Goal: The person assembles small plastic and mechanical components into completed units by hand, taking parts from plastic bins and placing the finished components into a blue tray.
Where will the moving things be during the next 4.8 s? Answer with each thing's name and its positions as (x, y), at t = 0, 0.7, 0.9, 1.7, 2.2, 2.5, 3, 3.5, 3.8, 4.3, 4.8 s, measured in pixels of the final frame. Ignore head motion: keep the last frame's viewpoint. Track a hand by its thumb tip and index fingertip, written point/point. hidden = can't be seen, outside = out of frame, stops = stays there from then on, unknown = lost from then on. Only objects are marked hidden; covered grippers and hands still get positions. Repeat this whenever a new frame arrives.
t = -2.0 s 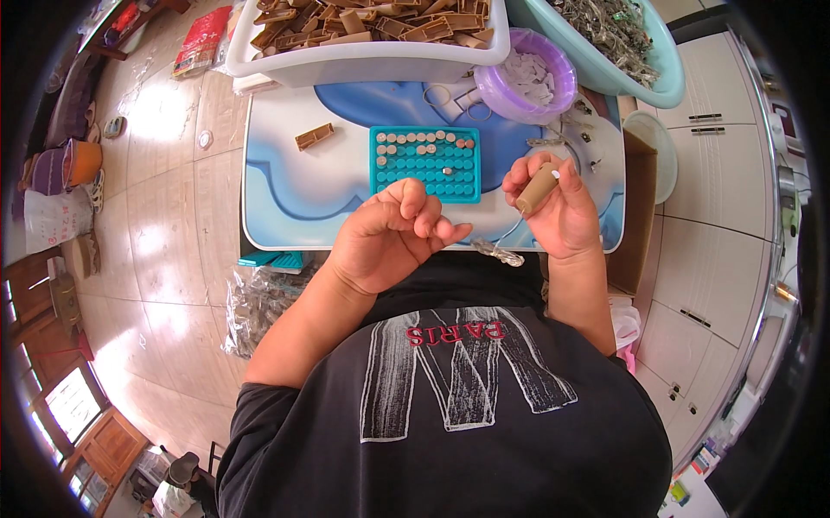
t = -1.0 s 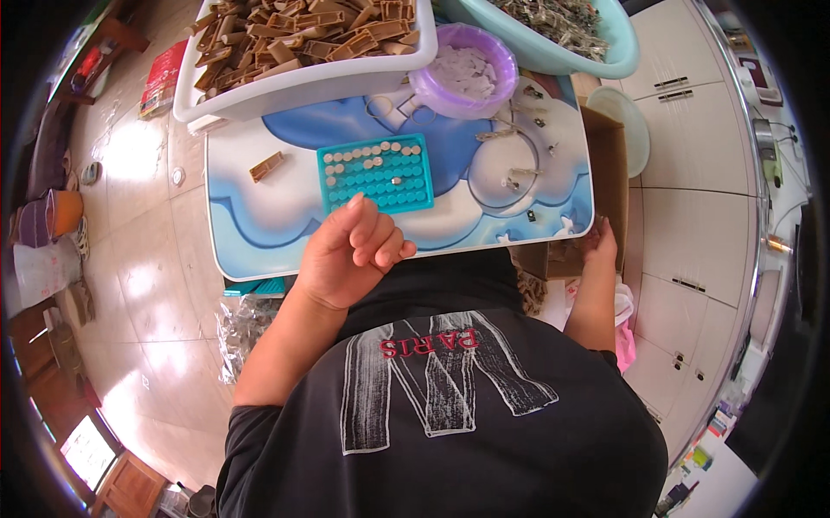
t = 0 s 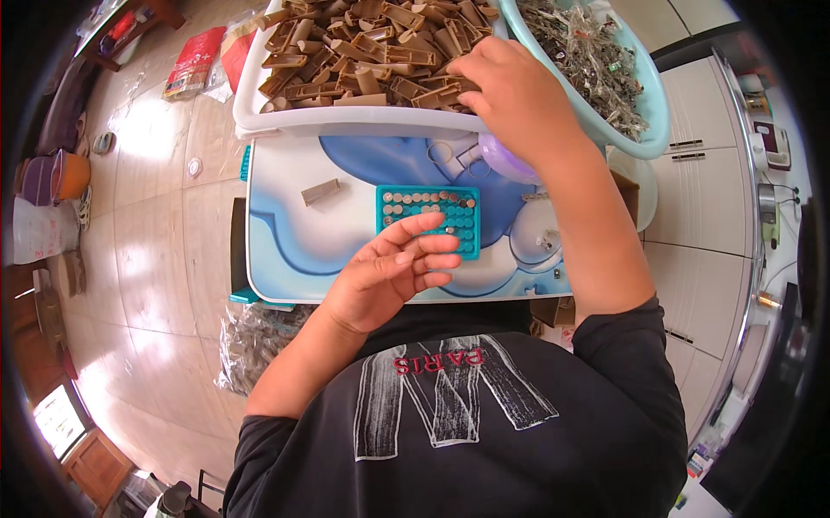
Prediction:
brown plastic half shell: hidden (421, 79) (411, 243) (426, 249) (442, 258) (452, 262) (446, 263) (446, 263) (442, 261) (428, 248) (426, 250)
LED wire bundle with switch: (550, 237) hidden hidden (544, 238) (552, 247) (457, 305) (459, 301) (458, 301) (450, 304) (459, 270) (466, 280)
left hand: (408, 253)/(438, 216) (388, 233)/(426, 215) (382, 227)/(429, 228) (410, 230)/(438, 219) (432, 253)/(451, 230) (444, 256)/(459, 234) (438, 256)/(455, 233) (442, 250)/(456, 230) (437, 245)/(452, 235) (418, 233)/(431, 224) (413, 233)/(425, 225)
right hand: (470, 89)/(465, 72) (449, 91)/(441, 73) (447, 222)/(429, 204) (548, 244)/(557, 242) (555, 258)/(560, 244) (477, 275)/(485, 264) (458, 254)/(471, 251) (457, 251)/(468, 248) (454, 255)/(461, 248) (443, 276)/(458, 255) (441, 279)/(449, 269)

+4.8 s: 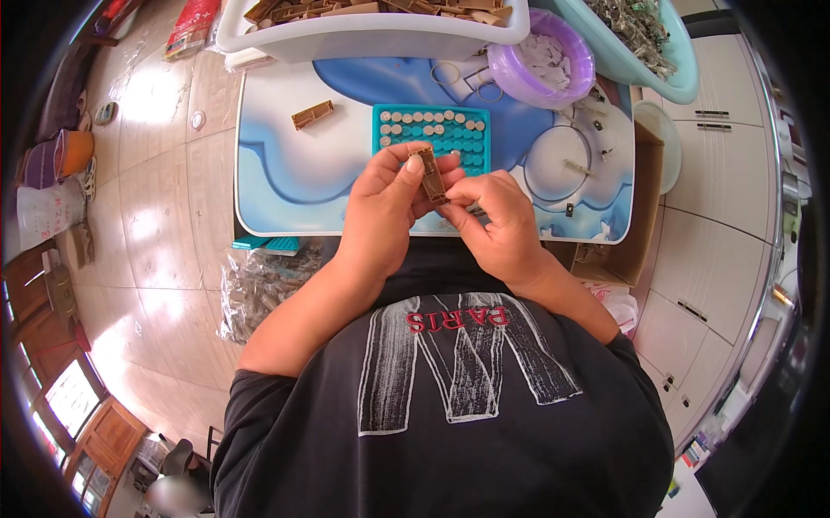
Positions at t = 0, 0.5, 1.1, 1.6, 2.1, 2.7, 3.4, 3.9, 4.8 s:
brown plastic half shell: (429, 175) (430, 178) (418, 191) (415, 185) (414, 180) (410, 177) (411, 175) (405, 173) (392, 168)
LED wire bundle with switch: (475, 211) (452, 225) (426, 240) (428, 232) (425, 229) (424, 223) (425, 223) (422, 222) (416, 222)
silver button battery: (455, 153) (455, 153) (455, 153) (445, 152) (414, 167) (410, 166) (412, 164) hidden hidden
silver button battery: (438, 129) (438, 129) (438, 129) (438, 129) (438, 129) (416, 157) (413, 160) hidden hidden
left hand: (413, 154)/(429, 147) (424, 161)/(437, 153) (409, 170)/(429, 169) (404, 163)/(425, 161) (402, 163)/(422, 155) stops
right hand: (446, 209)/(454, 196) (442, 211)/(446, 195) (470, 154)/(477, 145) (452, 161)/(463, 154) (435, 168)/(437, 155) (430, 160)/(438, 151) (443, 138)/(442, 127) (437, 139)/(433, 126) (403, 164)/(401, 158)

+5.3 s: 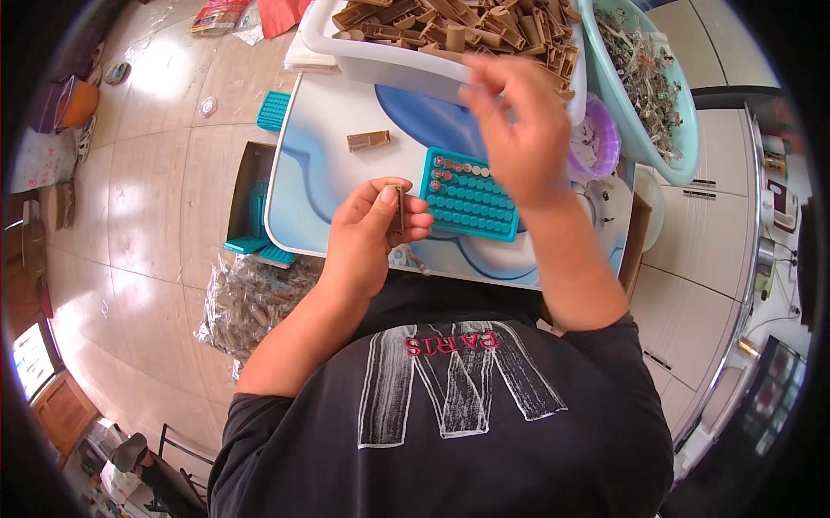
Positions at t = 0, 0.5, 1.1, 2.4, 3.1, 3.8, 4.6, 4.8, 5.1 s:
brown plastic half shell: (396, 210) (411, 204) (454, 224) (480, 218) (483, 209) (482, 219) (454, 219) stops
brown plastic cover shell: hidden (491, 39) (483, 222) (487, 215) (488, 207) (486, 216) (456, 220) (452, 219) (453, 214)
LED wire bundle with switch: (411, 259) (433, 247) (474, 269) (472, 268) (474, 265) (467, 268) (460, 271) (455, 272) (457, 264)
left hand: (391, 186)/(408, 185) (404, 178)/(420, 172) (455, 196)/(467, 196) (482, 230)/(480, 188) (485, 230)/(486, 182) (470, 212)/(481, 191) (443, 182)/(461, 181) stops
right hand: (465, 95)/(469, 69) (512, 47)/(515, 31) (470, 246)/(495, 223) (484, 237)/(494, 196) (506, 216)/(500, 183) (483, 237)/(499, 228) (590, 140)/(591, 134) (573, 120)/(573, 113) (580, 114)/(578, 104)

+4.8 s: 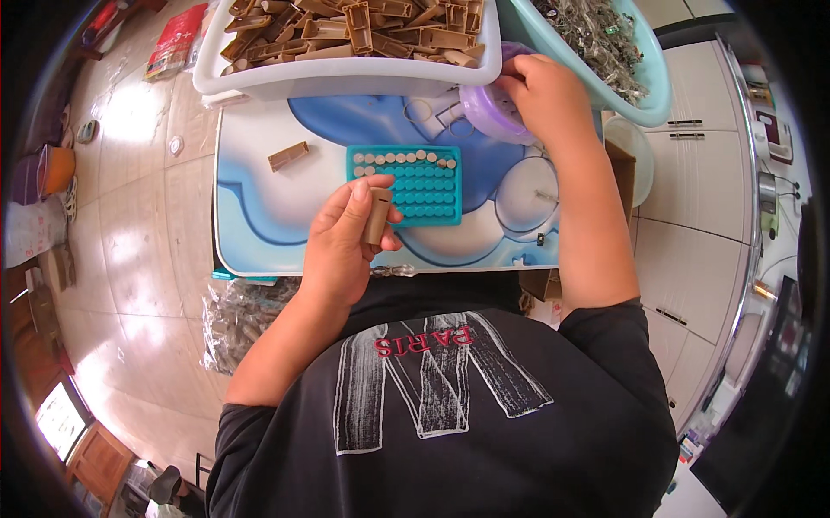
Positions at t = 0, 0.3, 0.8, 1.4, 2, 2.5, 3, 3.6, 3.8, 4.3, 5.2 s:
brown plastic half shell: (376, 218) (379, 212) (397, 218) (408, 223) (415, 228) (417, 232) (420, 232) (411, 237) (442, 243) (617, 240) hidden
brown plastic half shell: (288, 155) (288, 155) (288, 155) (288, 155) (288, 155) (288, 155) (288, 155) (288, 155) (288, 155) (293, 149) (452, 261)
brown plastic cover shell: (379, 218) (380, 211) (398, 218) (410, 223) (416, 228) (417, 232) (420, 232) (412, 237) (443, 243) (617, 240) hidden
LED wire bundle with switch: (393, 271) (395, 263) (411, 269) (418, 276) (422, 277) (413, 272) (416, 274) (413, 295) (402, 290) hidden hidden
LED wire bundle with switch: (546, 196) (546, 196) (546, 196) (546, 196) (546, 196) (546, 196) (546, 196) (546, 196) (546, 196) (546, 196) (516, 246)
small white plastic tab: hidden hidden (483, 153) (427, 207) (438, 211) (428, 217) (427, 216) (425, 223) hidden hidden hidden
left hand: (356, 182)/(386, 179) (362, 186)/(390, 175) (376, 196)/(406, 185) (389, 199)/(419, 197) (395, 204)/(422, 195) (400, 208)/(428, 196) (403, 208)/(430, 198) (404, 213)/(420, 194) (393, 214)/(401, 191) (281, 157)/(284, 138) (464, 285)/(476, 248)
right hand: (504, 78)/(504, 71) (510, 70)/(507, 60) (498, 138)/(497, 114) (436, 212)/(439, 201) (445, 210)/(450, 204) (437, 217)/(444, 212) (437, 216)/(442, 213) (436, 217)/(434, 197) (468, 244)/(465, 202) (626, 236)/(627, 238) (562, 249)/(560, 231)

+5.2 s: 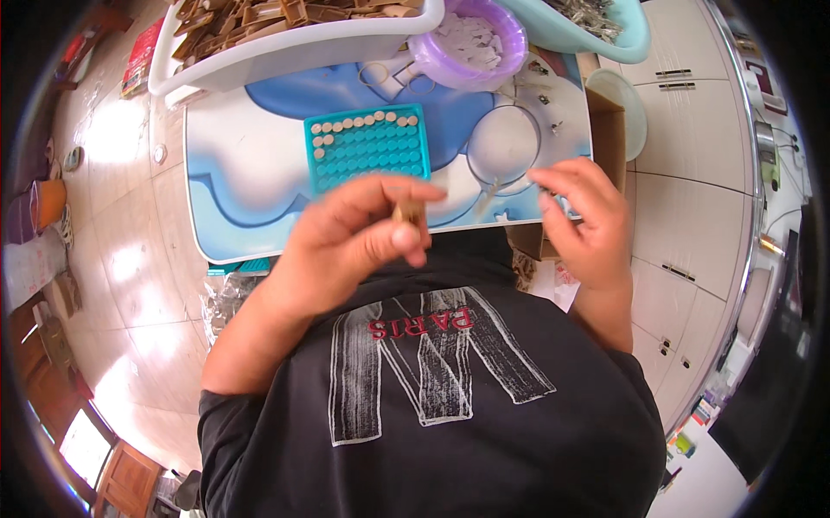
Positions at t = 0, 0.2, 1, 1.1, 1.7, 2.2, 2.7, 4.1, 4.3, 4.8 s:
brown plastic half shell: (410, 215) (412, 175) (380, 194) (379, 195) (371, 191) (373, 190) (374, 189) (353, 174) (358, 185) (360, 184)
LED wire bundle with switch: (490, 197) (461, 198) (381, 236) (380, 235) (377, 244) (388, 241) (394, 240) hidden hidden (372, 231)
left hand: (419, 237)/(438, 199) (421, 183)/(430, 156) (392, 187)/(402, 174) (395, 189)/(405, 172) (348, 160)/(386, 148) (351, 163)/(386, 146) (357, 163)/(380, 146) (334, 158)/(351, 141) (335, 162)/(353, 143) (342, 161)/(357, 149)
right hand: (544, 196)/(537, 175) (470, 204)/(465, 182) (411, 191)/(406, 173) (415, 184)/(414, 169) (390, 178)/(398, 172) (382, 171)/(395, 168) (381, 174)/(390, 167) (368, 209)/(364, 195) (373, 202)/(366, 185) (416, 130)/(418, 118)

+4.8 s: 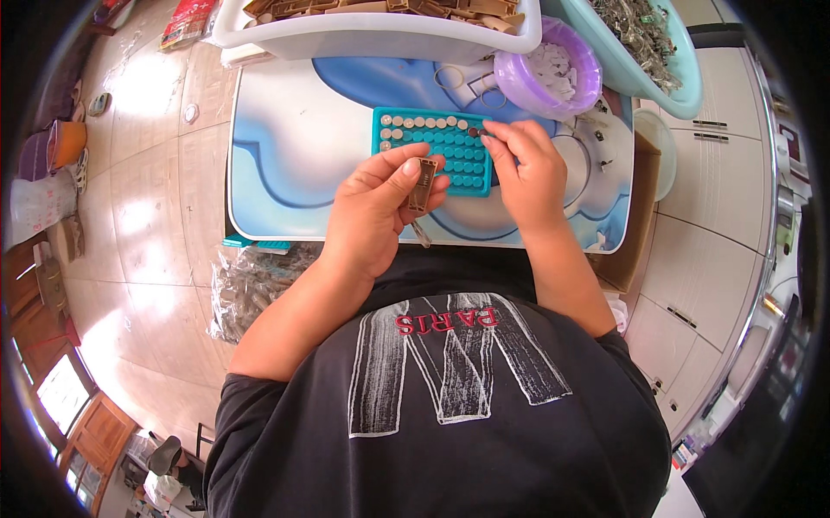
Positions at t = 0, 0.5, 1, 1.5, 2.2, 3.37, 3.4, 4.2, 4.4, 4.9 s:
brown plastic half shell: (420, 185) (428, 181) (426, 180) (426, 182) (424, 178) (395, 180) (392, 181) (413, 180) (409, 182) (424, 189)
brown plastic cover shell: hidden hidden hidden hidden hidden hidden hidden (550, 61) (537, 143) (519, 168)
brown plastic half shell: hidden hidden hidden hidden hidden hidden hidden (459, 114) (441, 128) (441, 128)
LED wire bundle with switch: (421, 233) (431, 224) (429, 218) (430, 220) (429, 219) (409, 223) (407, 224) (435, 224) (429, 229) (440, 234)
silver button battery: (484, 133) (438, 168) (428, 170) (427, 170) (425, 168) hidden hidden hidden hidden hidden
silver button battery: (473, 131) (473, 131) (471, 139) (439, 160) (427, 163) hidden hidden hidden hidden hidden
left hand: (410, 158)/(424, 149) (414, 157)/(422, 152) (413, 158)/(422, 151) (414, 158)/(420, 152) (409, 154)/(419, 149) (387, 156)/(399, 150) (384, 156)/(398, 149) (401, 155)/(415, 148) (399, 156)/(414, 147) (418, 161)/(433, 151)
right hand: (484, 142)/(487, 131) (448, 171)/(462, 166) (471, 148)/(478, 140) (451, 164)/(460, 157) (470, 131)/(473, 121) (460, 107)/(459, 81) (474, 72)/(475, 47) (555, 78)/(564, 66) (547, 150)/(556, 136) (519, 190)/(546, 143)

